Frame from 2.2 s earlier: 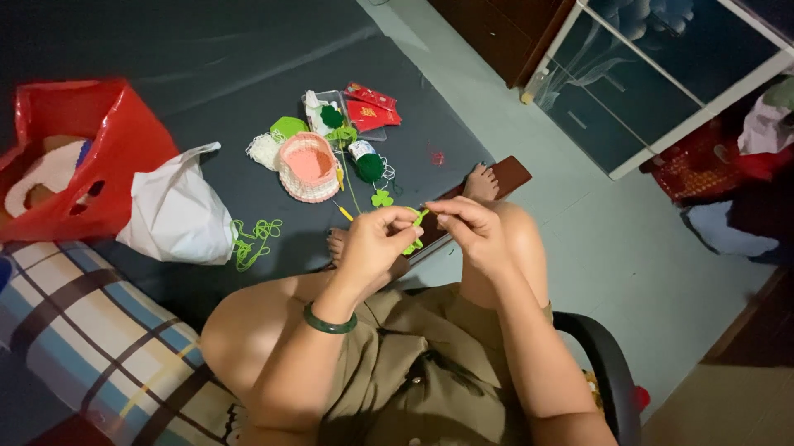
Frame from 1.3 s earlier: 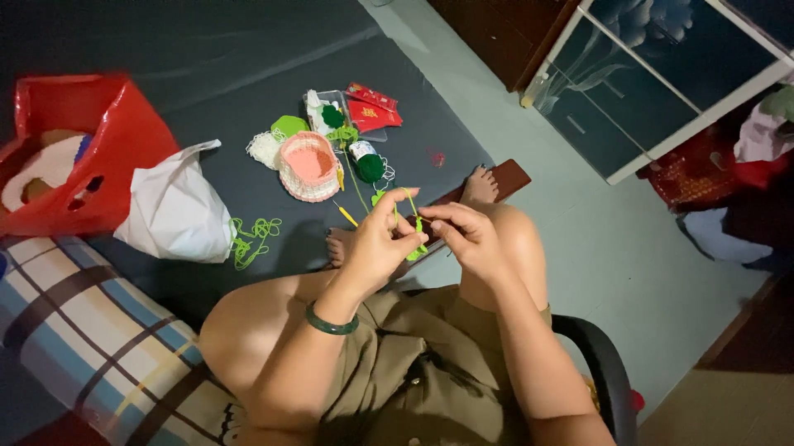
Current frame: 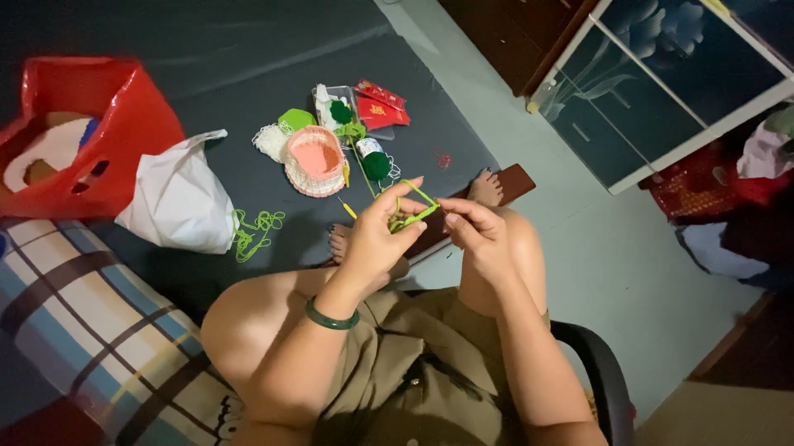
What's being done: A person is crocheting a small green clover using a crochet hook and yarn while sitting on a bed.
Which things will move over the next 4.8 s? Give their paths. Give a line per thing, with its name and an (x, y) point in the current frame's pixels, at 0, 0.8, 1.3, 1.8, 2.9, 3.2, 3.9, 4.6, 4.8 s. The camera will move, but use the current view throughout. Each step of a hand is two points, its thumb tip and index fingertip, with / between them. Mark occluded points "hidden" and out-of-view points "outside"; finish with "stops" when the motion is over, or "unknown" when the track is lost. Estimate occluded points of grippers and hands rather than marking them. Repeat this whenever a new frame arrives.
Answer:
light green crochet piece with yarn: (413, 219) (417, 219) (417, 220) (433, 231) (429, 238) stops

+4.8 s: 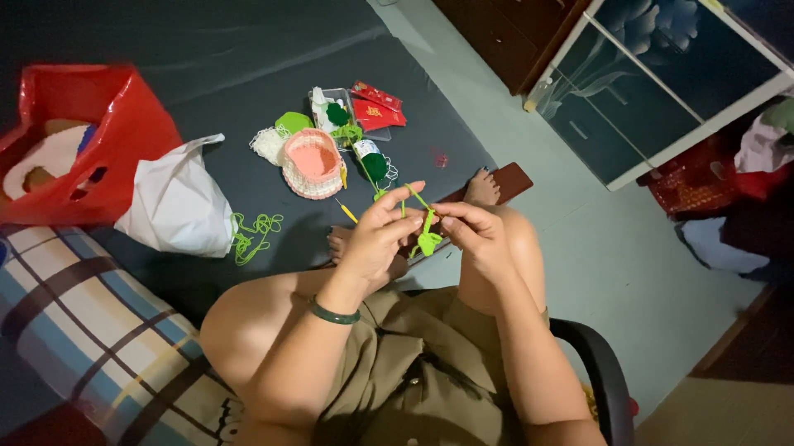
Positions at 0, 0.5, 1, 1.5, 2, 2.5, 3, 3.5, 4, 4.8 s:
light green crochet piece with yarn: (428, 238) (431, 229) (434, 224) (435, 225) (438, 220) (436, 230) (433, 234) (429, 234) (423, 242) (417, 237)
thin orange crochet hook: (438, 214) (448, 207) (453, 209) (452, 210) (453, 211) (456, 211) (457, 215) (454, 220) stops
left hand: (422, 224)/(418, 185) (432, 243)/(425, 184) (430, 233)/(422, 183) (431, 229)/(437, 195) (420, 225)/(438, 222) (430, 232)/(433, 194) (429, 232)/(421, 186) (426, 239)/(426, 198) (437, 238)/(436, 227) (428, 239)/(418, 198)
right hand: (441, 219)/(434, 203) (456, 216)/(450, 201) (459, 216)/(452, 204) (459, 216)/(450, 205) (460, 218)/(454, 205) (462, 219)/(455, 202) (462, 223)/(454, 206) (459, 227)/(450, 213) (459, 228)/(450, 217) (457, 229)/(446, 219)

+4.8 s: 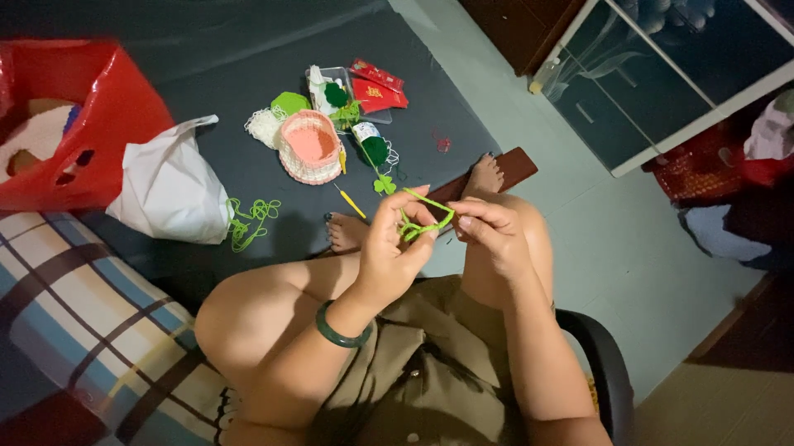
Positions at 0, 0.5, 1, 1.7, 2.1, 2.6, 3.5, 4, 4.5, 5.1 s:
light green crochet piece with yarn: (419, 229) (424, 217) (429, 222) (434, 225) (430, 225) (435, 227) (424, 227) (448, 231) (450, 238) (462, 268)
thin orange crochet hook: (457, 214) (451, 211) (451, 211) (456, 200) (454, 201) (445, 204) (494, 170) (523, 149) (525, 129) (553, 125)
left hand: (432, 232)/(421, 188) (432, 221)/(419, 179) (431, 221)/(423, 179) (426, 222)/(419, 172) (420, 223)/(417, 172) (426, 214)/(413, 169) (442, 231)/(445, 196) (455, 239)/(463, 217) (451, 249)/(462, 241) (461, 283)/(469, 277)
right hand: (461, 221)/(450, 209) (457, 220)/(446, 206) (456, 218)/(447, 206) (464, 209)/(456, 192) (462, 210)/(453, 193) (452, 211)/(448, 185) (440, 220)/(441, 214) (504, 141)/(498, 155) (499, 131)/(502, 139) (518, 126)/(517, 132)

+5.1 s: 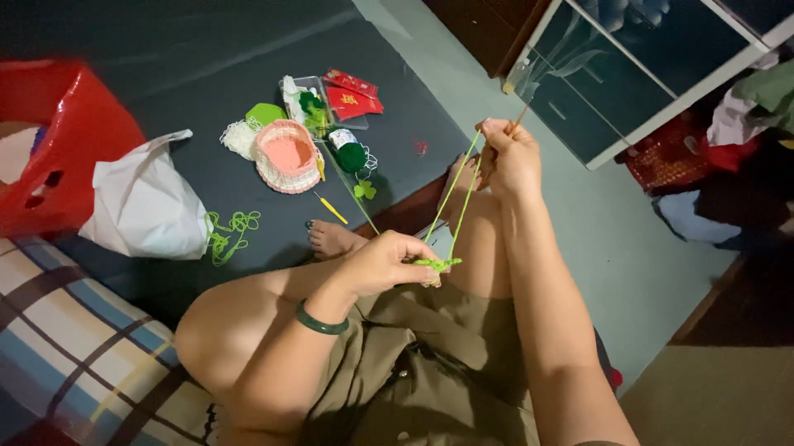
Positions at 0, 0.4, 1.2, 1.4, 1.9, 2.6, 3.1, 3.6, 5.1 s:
light green crochet piece with yarn: (437, 264) (433, 279) (416, 231) (406, 224) (401, 222) (409, 232) (413, 237) (414, 237) (427, 224)
thin orange crochet hook: (516, 121) (516, 126) (513, 133) (488, 165) (432, 238) (438, 249) (446, 256) (447, 255) (453, 242)
left hand: (436, 279)/(444, 273) (438, 294)/(455, 282) (423, 237)/(431, 230) (406, 229)/(414, 216) (414, 222)/(417, 213) (422, 234)/(427, 235) (423, 241)/(431, 245) (426, 243)/(431, 245) (422, 223)/(428, 240)
right hand: (484, 124)/(482, 130) (483, 132)/(485, 140) (513, 143)/(494, 132) (477, 174)/(465, 163) (438, 249)/(435, 217) (447, 263)/(436, 219) (456, 271)/(439, 235) (451, 268)/(433, 232) (457, 250)/(445, 224)

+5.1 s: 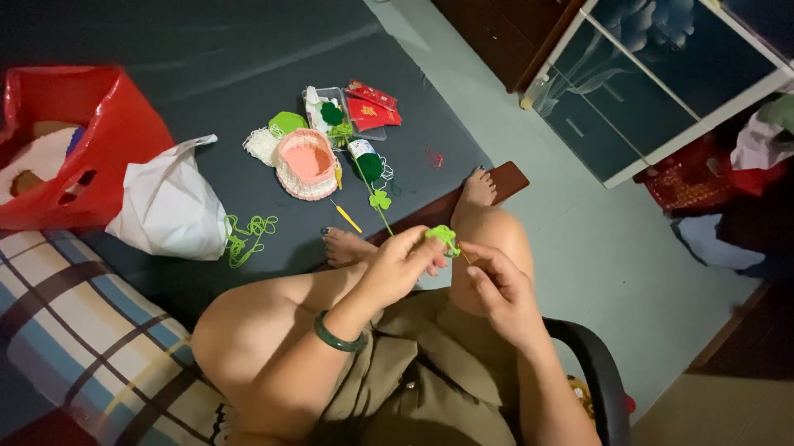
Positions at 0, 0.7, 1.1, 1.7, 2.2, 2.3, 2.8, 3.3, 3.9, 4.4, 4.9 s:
light green crochet piece with yarn: (443, 239) (450, 283) (440, 303) (460, 287) (450, 253) (448, 251) (443, 247) (435, 250) (440, 249) stops
thin orange crochet hook: (468, 259) (472, 274) (472, 285) (482, 277) (467, 255) (468, 257) (467, 258) (462, 260) hidden hidden hidden
left hand: (438, 238)/(444, 255) (440, 261)/(444, 249) (437, 266)/(436, 256) (454, 269)/(451, 241) (471, 263)/(465, 240) (467, 262)/(461, 241) (456, 253)/(459, 259) (447, 256)/(452, 256) (446, 255)/(447, 252) stops
right hand: (472, 267)/(461, 240) (476, 280)/(461, 261) (471, 294)/(461, 283) (468, 291)/(473, 282) (458, 262)/(463, 247) (457, 263)/(463, 243) (476, 266)/(474, 242) (472, 272)/(460, 258) (493, 278)/(461, 256) stops

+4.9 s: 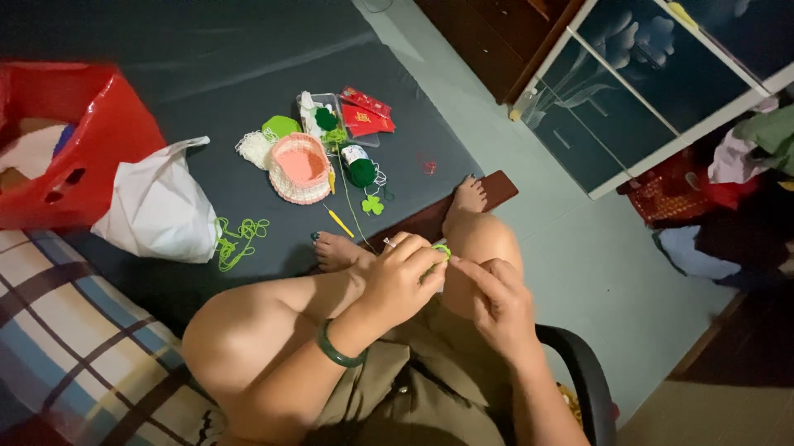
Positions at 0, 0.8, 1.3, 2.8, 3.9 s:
light green crochet piece with yarn: (440, 251) (442, 255) (437, 263) (441, 259) (438, 278)
left hand: (441, 261)/(442, 260) (436, 255)/(440, 256) (451, 270)/(449, 258) (439, 270)/(443, 268) (441, 276)/(449, 277)
right hand: (487, 284)/(455, 262) (473, 280)/(452, 256) (468, 272)/(457, 259) (480, 283)/(469, 277) (485, 289)/(461, 275)

